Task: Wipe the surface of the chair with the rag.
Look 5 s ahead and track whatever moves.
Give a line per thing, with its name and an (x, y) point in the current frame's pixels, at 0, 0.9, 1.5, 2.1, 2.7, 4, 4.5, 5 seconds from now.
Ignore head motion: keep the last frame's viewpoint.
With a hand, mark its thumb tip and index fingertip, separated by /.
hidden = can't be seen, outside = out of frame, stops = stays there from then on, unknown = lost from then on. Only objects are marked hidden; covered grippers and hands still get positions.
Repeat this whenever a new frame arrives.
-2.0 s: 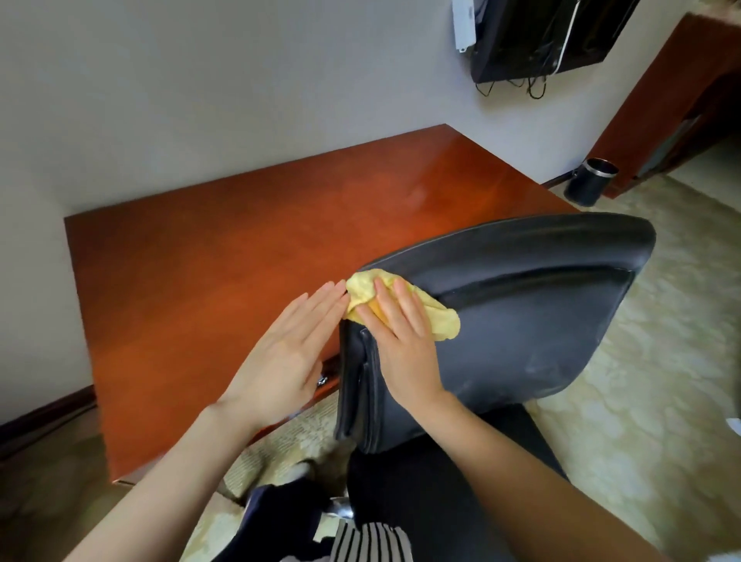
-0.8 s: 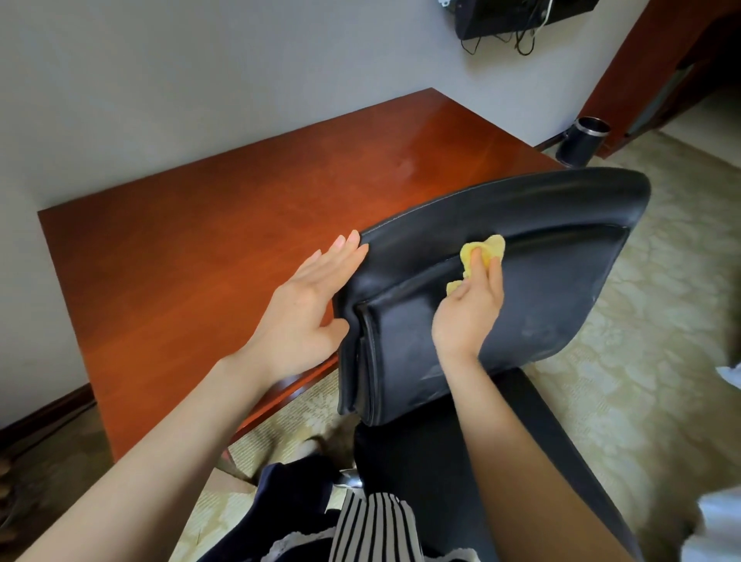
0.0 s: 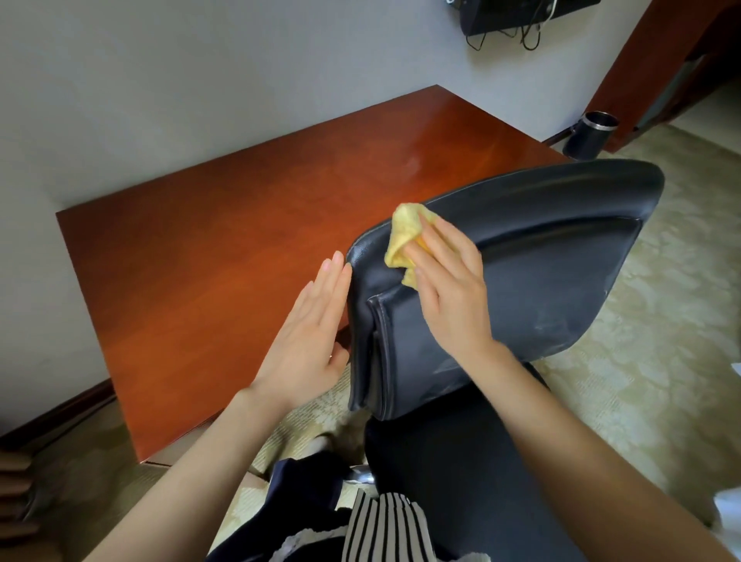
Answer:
yellow rag: (411, 238) (381, 295) (458, 311) (576, 251) (416, 334) (431, 321) (433, 360) (514, 376)
black leather office chair: (504, 330) (504, 330) (530, 322) (522, 330) (518, 339) (515, 346) (517, 349) (492, 346)
left hand: (329, 345)/(345, 263) (299, 312)/(303, 235) (426, 261)/(461, 224) (454, 254)/(484, 209) (459, 247)/(490, 207) (466, 243)/(499, 199) (463, 248)/(503, 207) (531, 390)/(532, 356)
right hand: (424, 252)/(405, 240) (358, 305)/(347, 312) (464, 328)/(437, 300) (561, 258)/(586, 239) (394, 352)/(397, 312) (415, 324)/(418, 298) (432, 354)/(438, 322) (562, 344)/(518, 341)

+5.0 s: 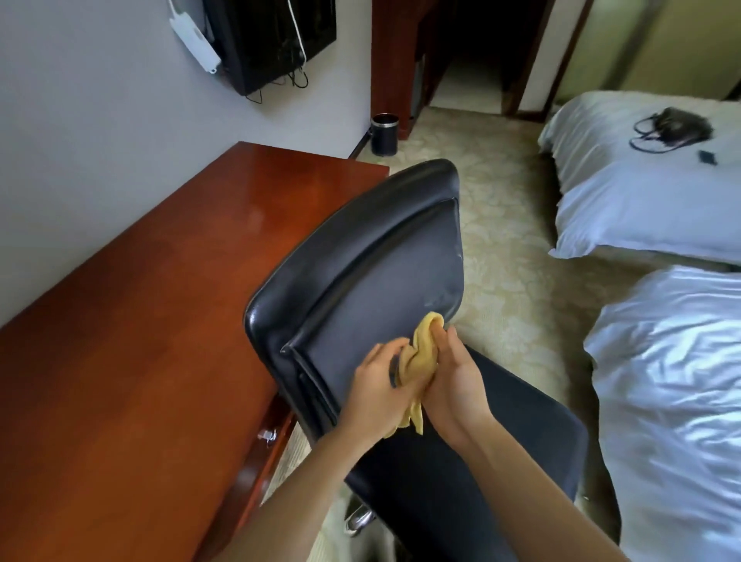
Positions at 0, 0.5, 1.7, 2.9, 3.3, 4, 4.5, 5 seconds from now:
yellow rag: (419, 366) (501, 389) (594, 284) (444, 268) (410, 229) (424, 295) (416, 238) (410, 291)
black leather office chair: (399, 324) (399, 324) (399, 324) (411, 307) (410, 302) (400, 329) (414, 324) (405, 334)
left hand: (435, 369)/(424, 342) (499, 367)/(512, 350) (568, 308)/(569, 286) (422, 302)/(402, 261) (421, 313)/(402, 265) (406, 350)/(377, 304) (409, 339)/(381, 297) (407, 351)/(379, 304)
right hand: (436, 324)/(406, 343) (502, 366)/(501, 338) (588, 266)/(572, 248) (448, 272)/(447, 284) (412, 238)/(406, 247) (425, 308)/(421, 316) (419, 243)/(412, 258) (415, 302)/(408, 313)

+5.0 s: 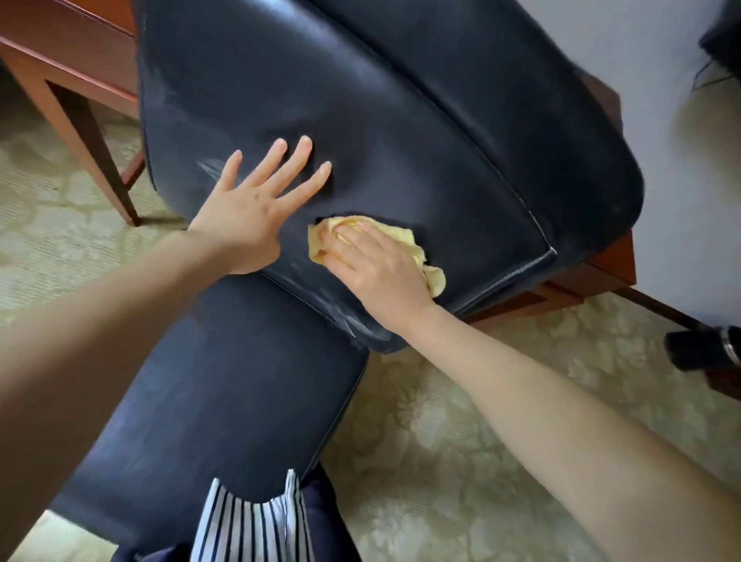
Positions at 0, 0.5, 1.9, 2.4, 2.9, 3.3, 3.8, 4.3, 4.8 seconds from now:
yellow rag: (373, 247) (430, 334) (385, 336) (402, 217) (263, 110) (284, 218) (408, 240) outside (199, 156)
black leather office chair: (301, 238) (328, 256) (312, 268) (304, 266) (277, 232) (277, 232) (296, 231) (302, 228) (279, 231)
left hand: (261, 223)/(323, 157) (261, 236)/(320, 169) (255, 307)/(289, 242) (254, 273)/(279, 199) (197, 279)/(224, 206) (178, 248)/(184, 169) (241, 201)/(259, 110) (215, 220)/(218, 130) (125, 256)/(103, 164)
right hand: (351, 249)/(340, 249) (418, 344)/(415, 352) (381, 352)/(378, 352) (400, 222)/(380, 231) (262, 118)/(240, 121) (294, 236)/(276, 234) (414, 248)/(398, 259) outside/(196, 18) (209, 190)/(176, 175)

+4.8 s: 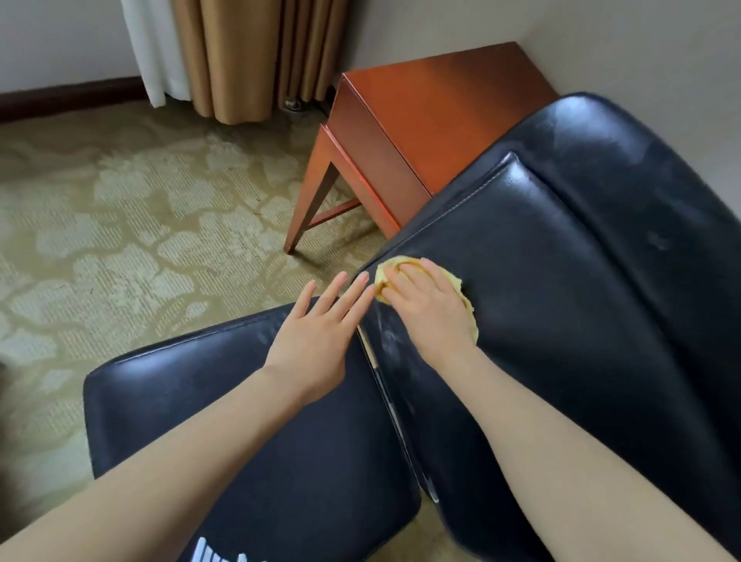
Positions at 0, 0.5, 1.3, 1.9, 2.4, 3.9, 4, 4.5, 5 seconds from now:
yellow rag: (419, 286) (529, 403) (575, 126) (697, 307) (537, 228) (525, 335) (512, 295) (378, 251) (372, 318)
black leather office chair: (446, 382) (452, 380) (474, 377) (475, 381) (455, 371) (439, 357) (432, 354) (373, 346) (373, 346)
left hand: (332, 342)/(372, 278) (421, 322)/(471, 267) (414, 326)/(475, 264) (422, 323)/(476, 267) (398, 327)/(436, 272) (405, 338)/(440, 278) (396, 339)/(432, 278) (306, 356)/(313, 297) (294, 365)/(308, 310)
right hand: (408, 313)/(393, 290) (534, 430)/(503, 417) (589, 142)/(560, 142) (690, 317)/(635, 302) (525, 225)/(496, 232) (545, 334)/(511, 336) (536, 297)/(501, 296) (379, 268)/(373, 264) (364, 351)/(363, 338)

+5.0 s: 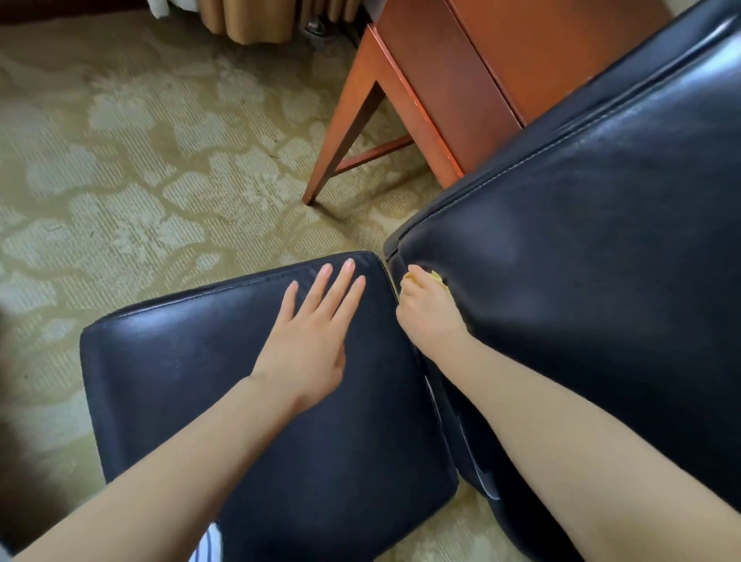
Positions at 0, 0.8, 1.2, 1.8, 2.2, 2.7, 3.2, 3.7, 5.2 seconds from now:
yellow rag: (426, 283) (648, 471) (611, 330) (484, 454) (552, 558) outside (527, 529) outside (444, 311)
black leather office chair: (463, 319) (548, 372) (531, 379) (504, 385) (508, 396) (503, 388) (495, 399) (495, 409) (465, 351)
left hand: (337, 335)/(359, 267) (497, 346)/(586, 292) (487, 342)/(566, 284) (478, 372)/(564, 320) (495, 390)/(570, 327) (500, 412)/(583, 359) (511, 443)/(626, 403) (534, 471)/(652, 438) (344, 349)/(385, 300)
right hand: (415, 321)/(412, 305) (653, 472)/(620, 466) (617, 335)/(585, 332) (486, 485)/(477, 459) outside outside (520, 544)/(503, 513) outside (440, 327)/(435, 310)

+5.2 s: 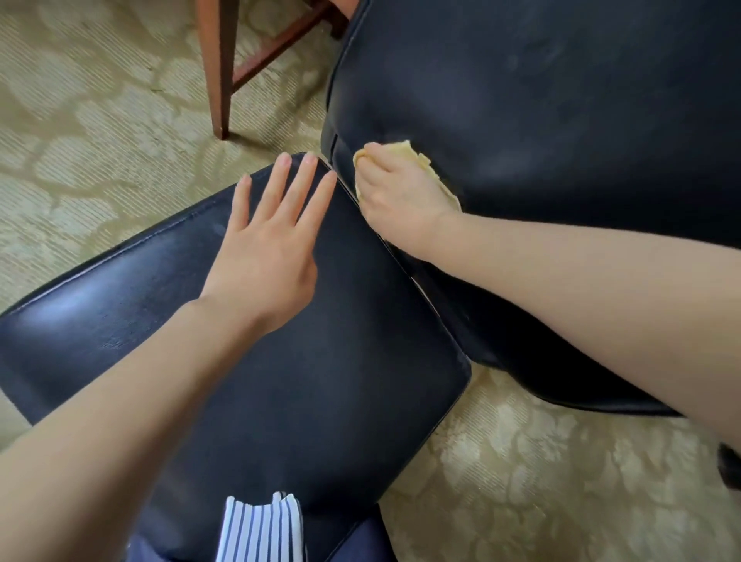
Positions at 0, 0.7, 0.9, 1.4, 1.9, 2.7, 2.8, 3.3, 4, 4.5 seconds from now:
yellow rag: (401, 172) (548, 265) (485, 107) (331, 107) (440, 256) outside outside hidden outside hidden
black leather office chair: (423, 272) (423, 272) (423, 272) (423, 272) (423, 272) (423, 272) (423, 272) (604, 217) (579, 257) (564, 313)
left hand: (295, 250)/(321, 168) (331, 208)/(402, 128) (310, 191)/(375, 111) (257, 254)/(271, 171) (289, 292)/(312, 218) (569, 70)/outside outside unknown
right hand: (402, 192)/(391, 175) (568, 287)/(541, 289) (508, 120)/(482, 137) (337, 150)/(329, 131) (443, 286)/(417, 264) outside/(734, 206) outside unknown

